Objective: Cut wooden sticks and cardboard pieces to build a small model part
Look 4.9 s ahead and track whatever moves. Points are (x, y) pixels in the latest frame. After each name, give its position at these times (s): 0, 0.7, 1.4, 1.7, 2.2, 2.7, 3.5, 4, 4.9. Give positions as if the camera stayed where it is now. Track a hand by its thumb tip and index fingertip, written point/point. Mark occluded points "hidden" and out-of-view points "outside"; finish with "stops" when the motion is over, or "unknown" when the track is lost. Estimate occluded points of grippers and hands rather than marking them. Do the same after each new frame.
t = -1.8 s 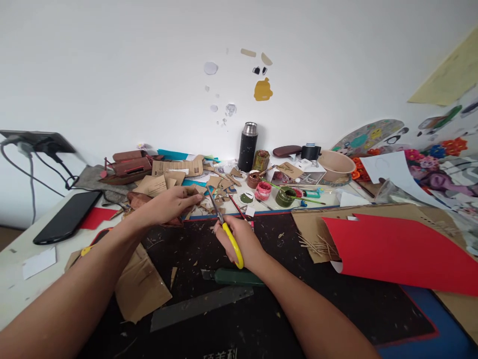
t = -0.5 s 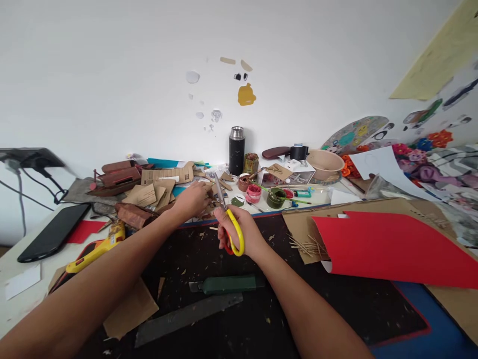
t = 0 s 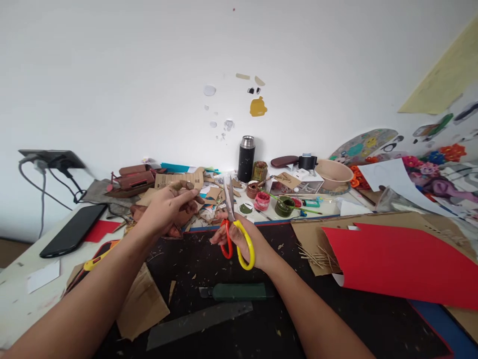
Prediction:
scissors with yellow and red handles: (233, 222) (231, 228) (231, 231) (231, 229) (231, 229) (231, 230) (231, 232) (229, 232) (226, 232)
small brown cardboard piece: (202, 194) (216, 204) (218, 200) (218, 201) (218, 201) (218, 202) (218, 205) (212, 201) (212, 201)
left hand: (200, 187)/(194, 195) (220, 202)/(214, 218) (221, 204)/(214, 209) (221, 204)/(217, 209) (223, 205)/(216, 207) (222, 208)/(213, 206) (224, 204)/(213, 207) (215, 199)/(207, 206) (215, 199)/(205, 204)
right hand: (227, 226)/(215, 220) (217, 226)/(220, 236) (215, 228)/(220, 239) (216, 227)/(223, 238) (215, 227)/(226, 239) (216, 228)/(224, 237) (221, 232)/(226, 241) (220, 234)/(227, 244) (210, 235)/(216, 239)

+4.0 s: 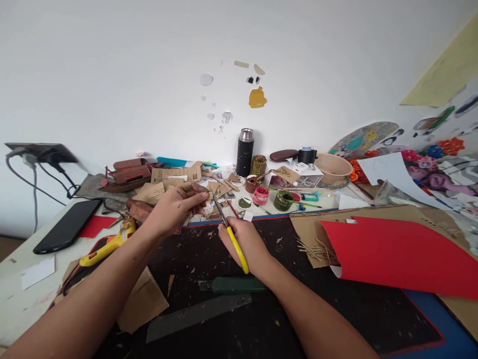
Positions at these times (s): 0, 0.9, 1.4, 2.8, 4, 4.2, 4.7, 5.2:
left hand: (213, 193)/(205, 200) (213, 193)/(203, 198) (211, 191)/(201, 194) (209, 191)/(197, 193) (212, 194)/(203, 201) (213, 195)/(202, 202) (213, 196)/(203, 203) (214, 199)/(208, 202)
right hand: (219, 228)/(226, 238) (208, 230)/(214, 234) (205, 234)/(211, 232) (210, 226)/(214, 234) (211, 226)/(217, 236) (210, 228)/(215, 236) (209, 228)/(216, 237) (210, 225)/(226, 238)

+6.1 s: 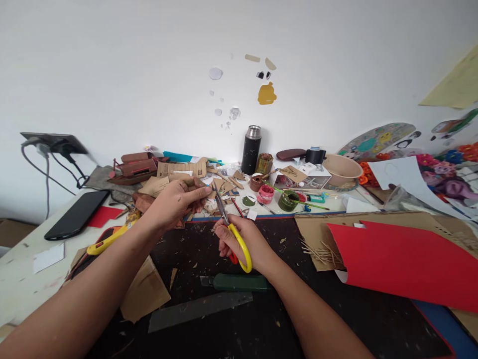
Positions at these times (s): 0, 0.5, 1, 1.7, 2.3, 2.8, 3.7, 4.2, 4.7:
left hand: (215, 188)/(204, 198) (214, 187)/(202, 193) (213, 187)/(202, 192) (217, 189)/(205, 197) (218, 187)/(206, 192) (223, 193)/(214, 200) (220, 191)/(209, 195) (214, 183)/(206, 193) (213, 187)/(203, 193)
right hand: (213, 226)/(215, 231) (212, 228)/(214, 229) (211, 235)/(211, 228) (211, 228)/(215, 231) (211, 227)/(215, 232) (217, 219)/(219, 231) (220, 216)/(219, 228) (213, 230)/(214, 228) (213, 224)/(216, 228)

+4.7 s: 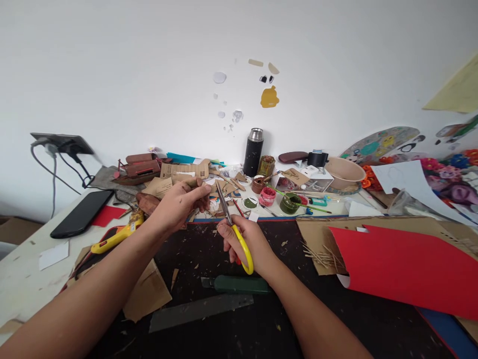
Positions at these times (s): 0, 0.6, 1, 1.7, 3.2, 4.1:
scissors with yellow and red handles: (232, 225) (231, 227) (229, 228) (232, 228) (227, 235) (227, 233)
small brown cardboard piece: (213, 189) (213, 191) (214, 192) (214, 193) (206, 198) (207, 201)
left hand: (216, 189)/(205, 194) (216, 189)/(205, 197) (218, 191)/(207, 199) (217, 192)/(206, 202) (212, 198)/(195, 206) (213, 200)/(200, 204)
right hand: (215, 225)/(218, 230) (212, 230)/(216, 232) (211, 230)/(216, 233) (216, 228)/(227, 239) (216, 234)/(220, 242) (207, 235)/(217, 240)

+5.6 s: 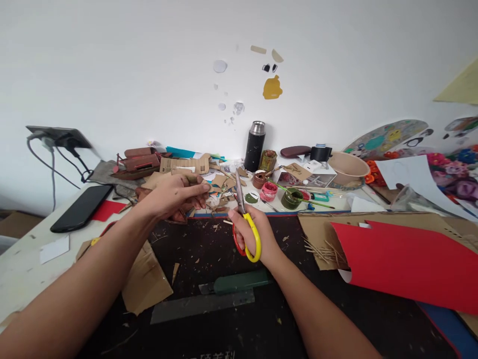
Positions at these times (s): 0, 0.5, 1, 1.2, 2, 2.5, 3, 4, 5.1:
scissors with yellow and red handles: (244, 216) (244, 214) (246, 212) (246, 213) (253, 208) (254, 207) (251, 209) stops
small brown cardboard piece: (210, 187) (227, 210) (233, 201) stops
left hand: (214, 187)/(205, 194) (232, 213)/(221, 217) (236, 206)/(227, 210) (233, 205)/(227, 210) (234, 202)/(224, 213) (236, 212)/(229, 211) (233, 209)/(226, 210) (230, 206)/(229, 199) (232, 204)/(229, 207)
right hand: (226, 210)/(232, 218) (227, 210)/(230, 215) (229, 209)/(233, 213) (227, 209)/(232, 215) (237, 201)/(239, 209) (239, 200)/(241, 207) (235, 202)/(237, 209) (238, 201)/(238, 210) (233, 203)/(237, 210)

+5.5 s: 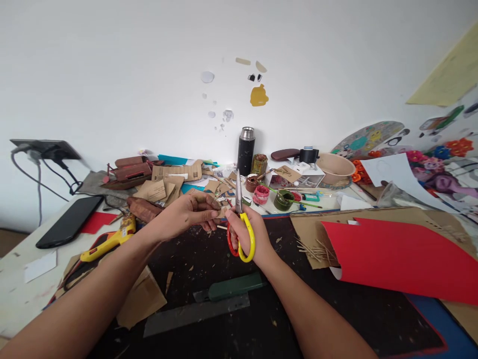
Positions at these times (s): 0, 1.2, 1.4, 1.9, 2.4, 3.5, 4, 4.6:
scissors with yellow and red handles: (240, 213) (238, 217) (235, 218) (227, 225) (226, 226) (226, 228) (227, 226) (237, 217)
small brown cardboard piece: (223, 211) (224, 207) (211, 203) (209, 196) (212, 201) (214, 206) (216, 205) (219, 203)
left hand: (224, 214)/(219, 215) (224, 206)/(218, 211) (217, 195)/(209, 201) (210, 191)/(202, 196) (215, 198)/(207, 204) (218, 204)/(211, 207) (220, 204)/(213, 206) (223, 202)/(214, 201)
right hand: (224, 209)/(229, 215) (219, 213)/(225, 218) (218, 213)/(222, 221) (213, 223)/(207, 227) (208, 227)/(211, 231) (206, 228)/(216, 236) (208, 225)/(217, 234) (221, 211)/(224, 221)

